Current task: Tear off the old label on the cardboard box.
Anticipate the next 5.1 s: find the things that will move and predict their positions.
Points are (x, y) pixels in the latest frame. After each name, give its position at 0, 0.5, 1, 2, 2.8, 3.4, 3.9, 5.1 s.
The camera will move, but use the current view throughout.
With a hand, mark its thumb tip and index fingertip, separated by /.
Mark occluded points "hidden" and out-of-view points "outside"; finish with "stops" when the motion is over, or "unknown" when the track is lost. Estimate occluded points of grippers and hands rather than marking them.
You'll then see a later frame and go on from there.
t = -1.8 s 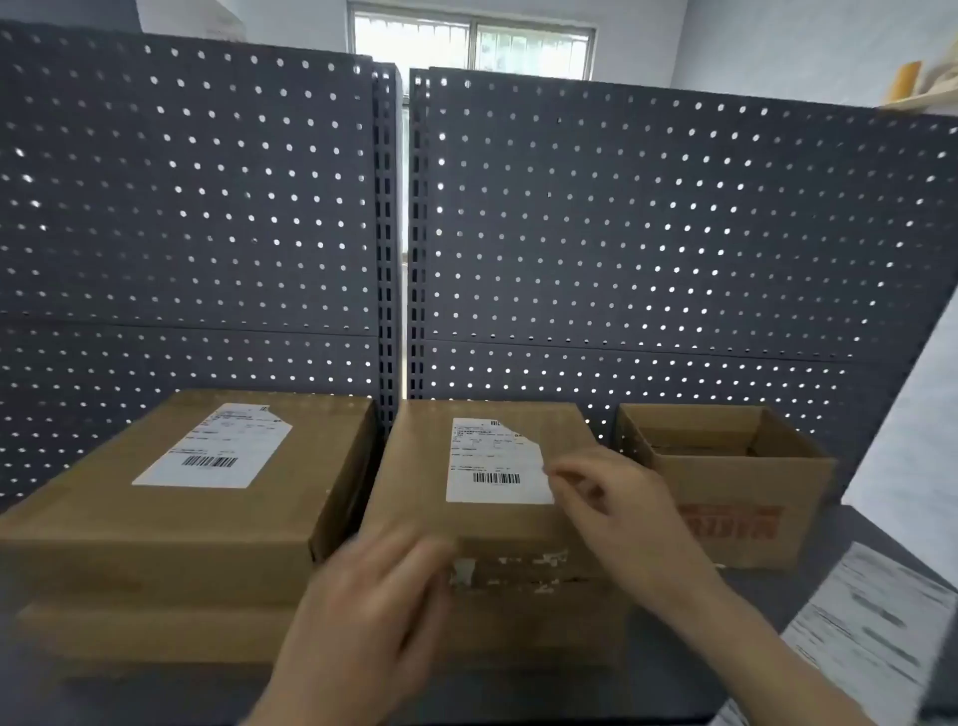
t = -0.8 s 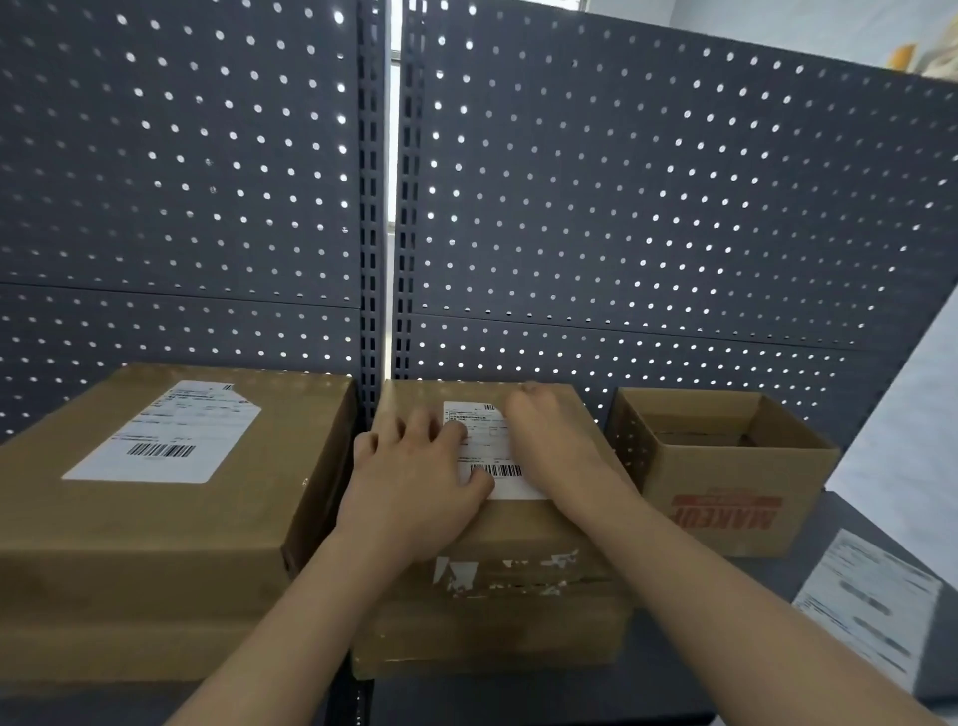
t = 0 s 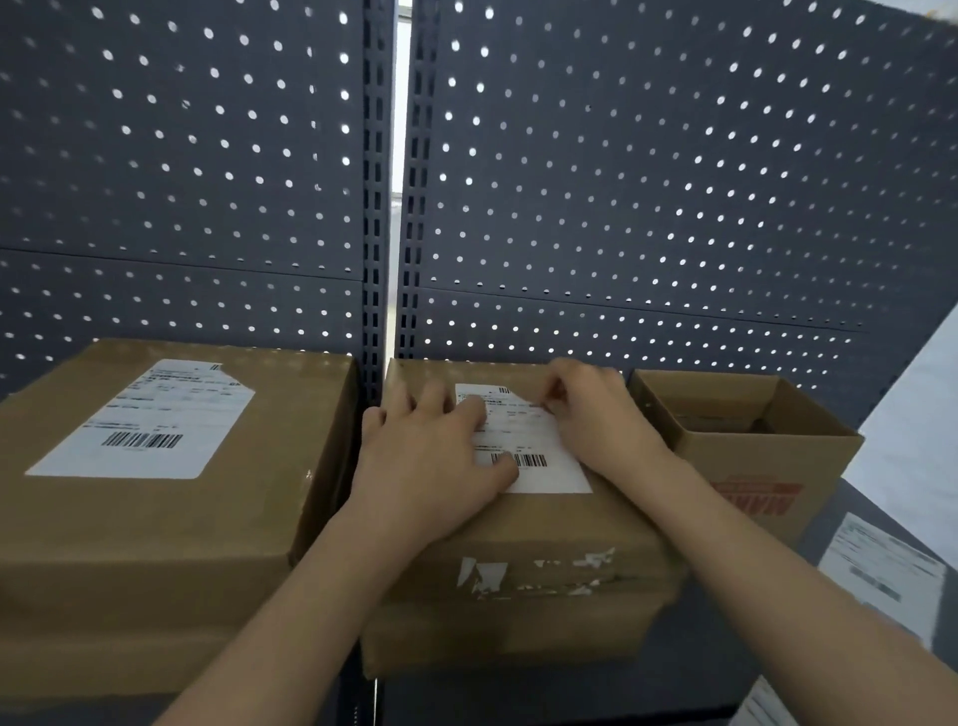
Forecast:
right hand: (563, 400)/(545, 401) (558, 411)/(541, 411) (555, 410)/(537, 416) (587, 407)/(561, 414) (562, 408)/(565, 407) (560, 403)/(564, 393) (571, 398)/(572, 406) (559, 401)/(569, 413)

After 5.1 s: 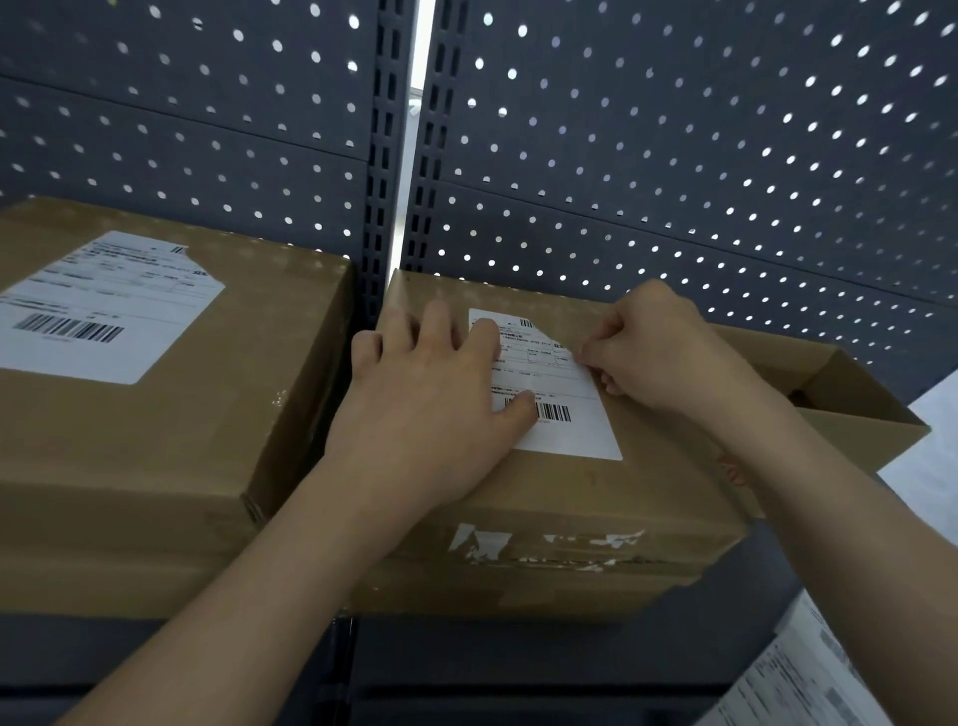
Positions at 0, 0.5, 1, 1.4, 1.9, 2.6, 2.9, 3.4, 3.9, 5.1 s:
right hand: (592, 342)/(601, 358) (590, 347)/(592, 361) (584, 341)/(587, 341) (600, 342)/(595, 365) (596, 341)/(593, 362) (601, 345)/(605, 352) (606, 342)/(601, 366) (577, 353)/(596, 372) (596, 348)/(600, 360) (577, 343)/(575, 358)

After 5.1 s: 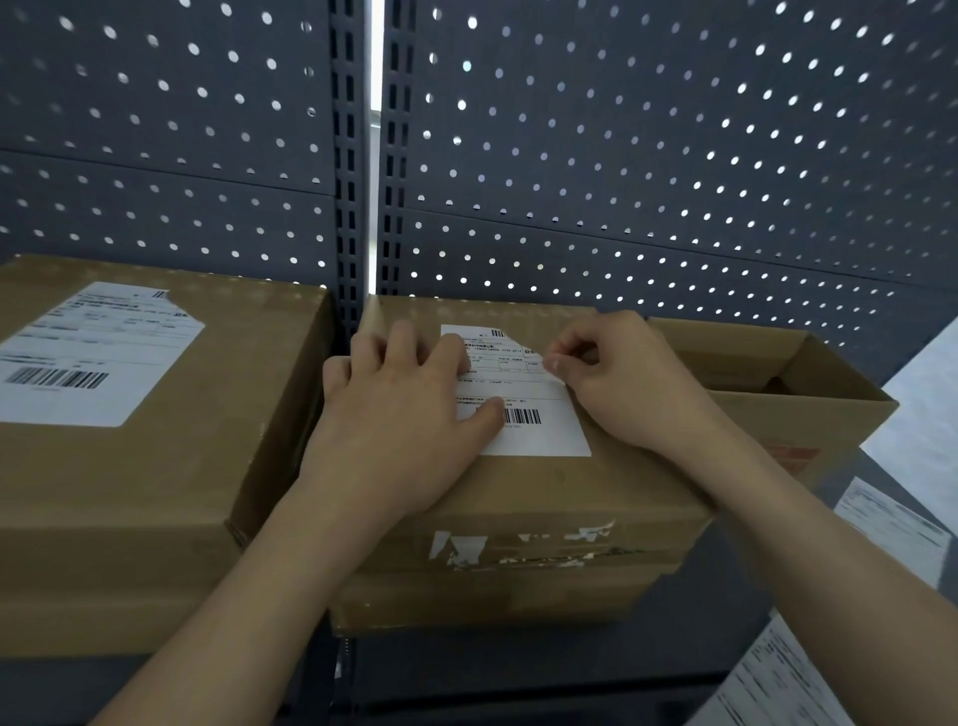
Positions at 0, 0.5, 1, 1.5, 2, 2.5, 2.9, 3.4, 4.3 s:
small white label scrap: hidden (558, 364) (557, 379) (560, 376) (556, 408) (568, 409) (580, 412) (652, 388) (634, 380)
right hand: (546, 351)/(545, 365) (551, 361)/(553, 351) (555, 374)/(545, 376) (556, 376)/(544, 358) (569, 395)/(543, 391) (585, 393)/(560, 394) (593, 398)/(575, 396) (652, 302)/(632, 369) (652, 343)/(627, 381)

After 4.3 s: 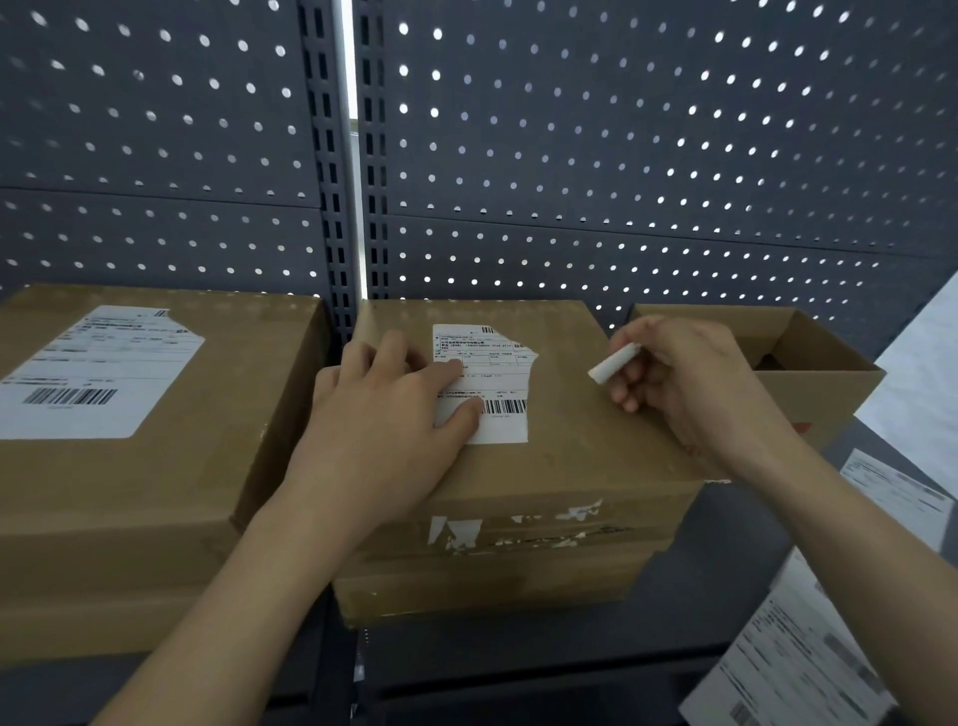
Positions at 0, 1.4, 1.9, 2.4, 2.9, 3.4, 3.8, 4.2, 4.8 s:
left hand: (480, 390)/(465, 346) (477, 389)/(462, 347) (467, 392)/(459, 354) (446, 403)/(451, 362) stops
right hand: (629, 328)/(607, 365) (528, 431)/(519, 441) (522, 421)/(523, 438) (537, 421)/(529, 430) (512, 421)/(496, 428) (534, 413)/(534, 427) (535, 431)/(531, 441) (562, 408)/(545, 420) (558, 405)/(529, 426)

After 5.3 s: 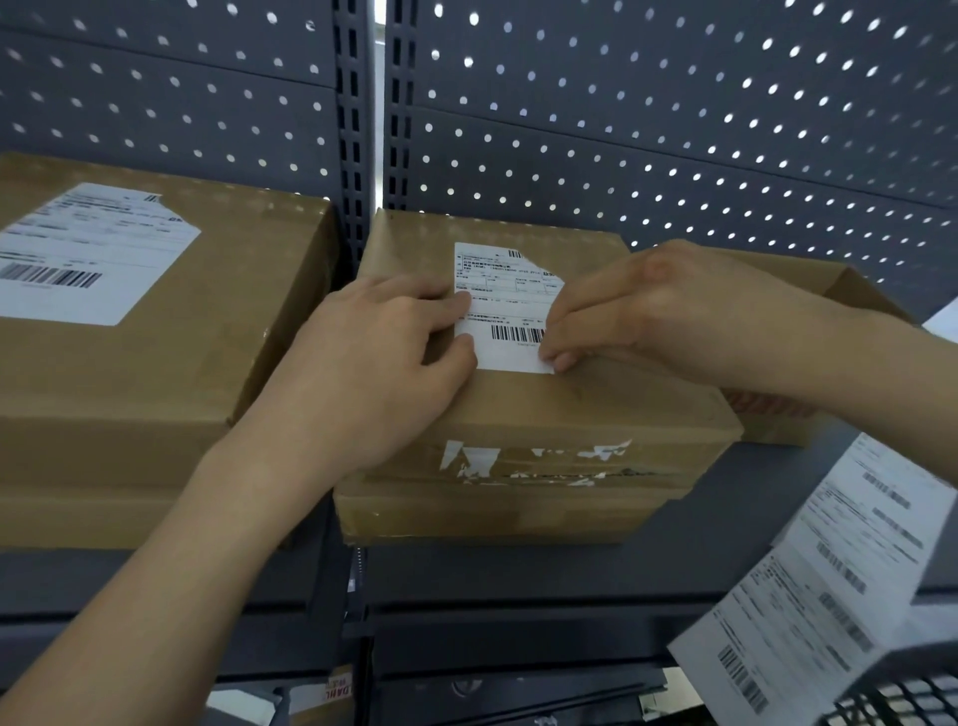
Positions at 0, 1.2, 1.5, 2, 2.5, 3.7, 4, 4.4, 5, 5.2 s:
small white label scrap: hidden hidden hidden hidden (610, 342) (602, 338) (603, 314) (605, 282) (580, 320) (566, 316)
left hand: (471, 327)/(477, 279) (472, 328)/(475, 278) (473, 325)/(475, 278) (473, 326)/(475, 279) (472, 324)/(474, 275) (473, 329)/(476, 277) (471, 324)/(474, 279) (475, 319)/(477, 279) (421, 319)/(446, 288) (411, 317)/(442, 286)
right hand: (569, 357)/(559, 363) (585, 336)/(546, 349) (567, 336)/(547, 344) (561, 358)/(556, 366) (559, 359)/(542, 359) (547, 366)/(531, 361) (542, 346)/(538, 362) (570, 302)/(535, 296) (533, 352)/(520, 351) (520, 340)/(519, 344)

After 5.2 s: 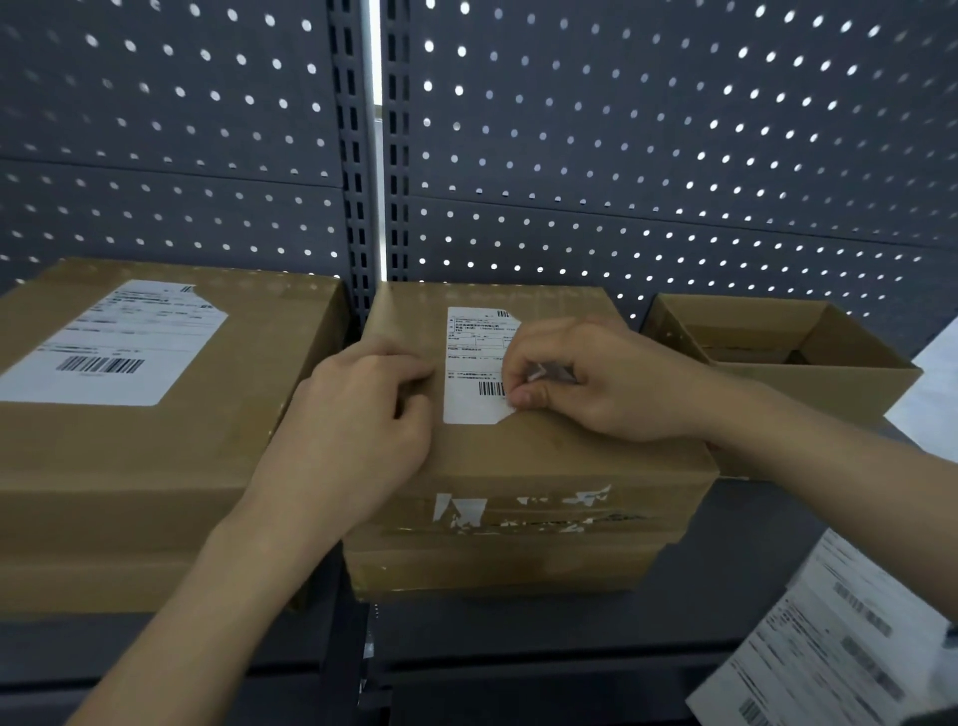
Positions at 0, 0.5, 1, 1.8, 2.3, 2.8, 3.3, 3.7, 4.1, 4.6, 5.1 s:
white shipping label with barcode: (479, 365) (481, 363) (474, 362) (483, 353) (489, 339) (487, 327) (485, 310) (492, 273) (502, 256) (519, 196) (573, 229)
left hand: (410, 382)/(438, 351) (413, 387)/(444, 344) (415, 386)/(446, 336) (420, 385)/(448, 337) (433, 381)/(457, 342) (438, 385)/(458, 356) (440, 389)/(456, 358) (439, 387)/(452, 360) (439, 388)/(450, 363) (438, 389)/(449, 366) (443, 387)/(458, 358)
right hand: (510, 396)/(510, 401) (507, 376)/(487, 366) (475, 396)/(479, 397) (474, 385)/(461, 356) (486, 320)/(491, 329) (487, 302)/(495, 314) (483, 276)/(494, 288) (497, 226)/(508, 242) (517, 200)/(523, 217) (559, 138)/(560, 153) (536, 193)/(547, 183)

